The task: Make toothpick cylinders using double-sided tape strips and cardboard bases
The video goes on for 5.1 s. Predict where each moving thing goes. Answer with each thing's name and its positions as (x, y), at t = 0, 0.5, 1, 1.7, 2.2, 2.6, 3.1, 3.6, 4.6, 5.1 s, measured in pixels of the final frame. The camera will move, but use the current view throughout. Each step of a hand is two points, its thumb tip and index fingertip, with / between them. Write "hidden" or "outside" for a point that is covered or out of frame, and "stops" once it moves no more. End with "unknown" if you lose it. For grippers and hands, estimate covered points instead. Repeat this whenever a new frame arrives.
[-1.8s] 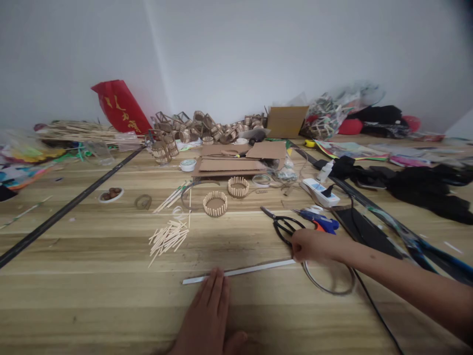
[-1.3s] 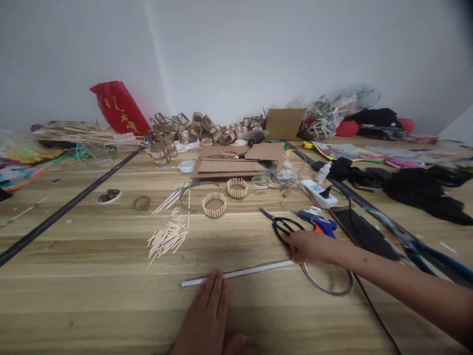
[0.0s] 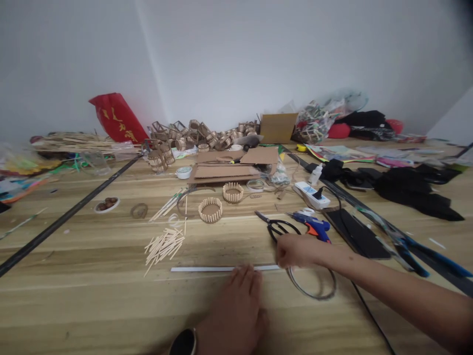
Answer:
cardboard strip with white tape: (225, 269) (191, 268) (188, 269) (182, 263) (180, 258) (180, 259) (181, 271) (182, 272) (181, 268) (185, 264)
roll of double-sided tape: (311, 276) (262, 253) (258, 249) (253, 243) (253, 240) (253, 241) (255, 244) (254, 244) (250, 259) (243, 257)
black scissors: (276, 227) (276, 227) (276, 227) (276, 228) (271, 277) (268, 276) (263, 275) (260, 273) (256, 281) (277, 229)
left hand: (267, 306)/(262, 271) (240, 249)/(246, 257) (233, 242)/(237, 248) (233, 252)/(235, 256) (235, 246)/(237, 256) (239, 250)/(238, 258) (243, 256)/(245, 259) (244, 258)/(244, 258) (230, 253)/(237, 239) (233, 256)/(234, 257)
right hand: (284, 263)/(286, 268) (250, 245)/(250, 252) (247, 236)/(238, 231) (285, 233)/(278, 222) (276, 274)/(260, 277) unknown

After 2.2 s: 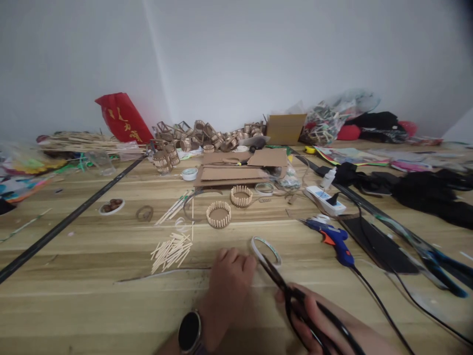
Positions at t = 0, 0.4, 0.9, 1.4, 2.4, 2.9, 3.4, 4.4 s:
cardboard strip with white tape: (188, 269) (188, 270) (189, 284) (191, 284) (189, 280) (192, 275) (187, 281) (233, 195)
roll of double-sided tape: (266, 250) (266, 252) (268, 255) (268, 255) (263, 271) (255, 268) (263, 247) (279, 200)
black scissors: (293, 297) (289, 296) (285, 296) (282, 294) (280, 304) (292, 239) (290, 234) (290, 234)
left hand: (247, 256)/(249, 268) (251, 261)/(251, 271) (256, 269)/(258, 271) (257, 270)/(258, 271) (241, 263)/(248, 248) (244, 267)/(245, 268) (240, 266)/(244, 257) (250, 246)/(251, 253)

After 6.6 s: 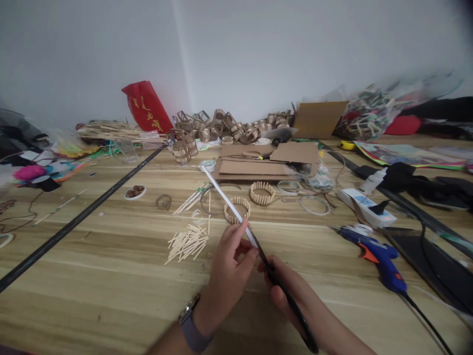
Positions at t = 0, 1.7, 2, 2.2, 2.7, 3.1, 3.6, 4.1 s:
cardboard strip with white tape: (230, 205) (231, 207) (239, 222) (235, 220) (238, 219) (238, 220) (244, 219) (243, 217)
left hand: (252, 249)/(251, 221) (253, 245)/(242, 218) (242, 230)/(242, 240) (244, 230)/(243, 250) (251, 238)/(250, 256) (252, 238)/(250, 255) (258, 244)/(256, 261) (259, 244)/(257, 261)
right hand: (271, 286)/(257, 274) (262, 264)/(260, 277) unknown

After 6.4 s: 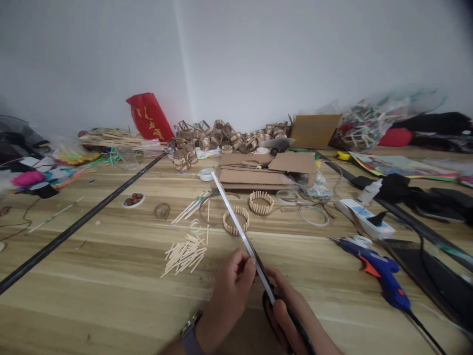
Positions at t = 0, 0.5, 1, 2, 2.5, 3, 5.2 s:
cardboard strip with white tape: (243, 236) (244, 236) (241, 240) (241, 239) (245, 242) (246, 246) (260, 265)

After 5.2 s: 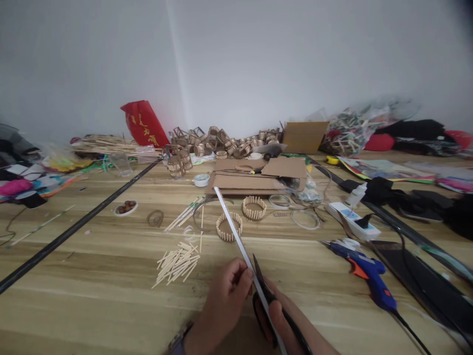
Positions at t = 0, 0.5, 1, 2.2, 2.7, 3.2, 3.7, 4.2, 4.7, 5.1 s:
cardboard strip with white tape: (251, 270) (251, 267) (251, 269) (247, 269) (243, 274) (248, 277) (251, 279) (247, 282) (250, 284) (253, 287)
left hand: (252, 267)/(249, 284) (252, 269)/(249, 286) (249, 267)/(246, 281) (249, 262)/(246, 277) (242, 259)/(238, 273) (246, 260)/(243, 275) (248, 265)/(245, 278) (239, 258)/(238, 271) (243, 260)/(241, 274) (245, 264)/(244, 276)

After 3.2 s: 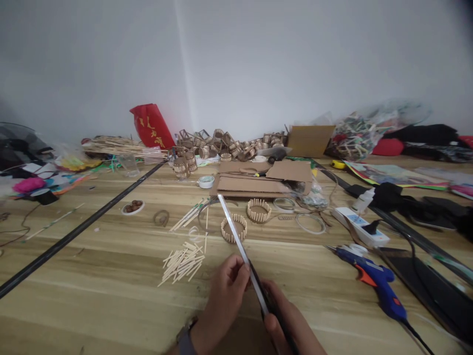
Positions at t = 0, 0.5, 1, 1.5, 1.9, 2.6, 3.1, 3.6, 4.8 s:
cardboard strip with white tape: (253, 279) (256, 282) (252, 285) (255, 287) (258, 289) (254, 293) (258, 296) (261, 297) (259, 300)
right hand: (267, 318)/(247, 280) (265, 310)/(251, 278) (257, 313)/(250, 281) unknown

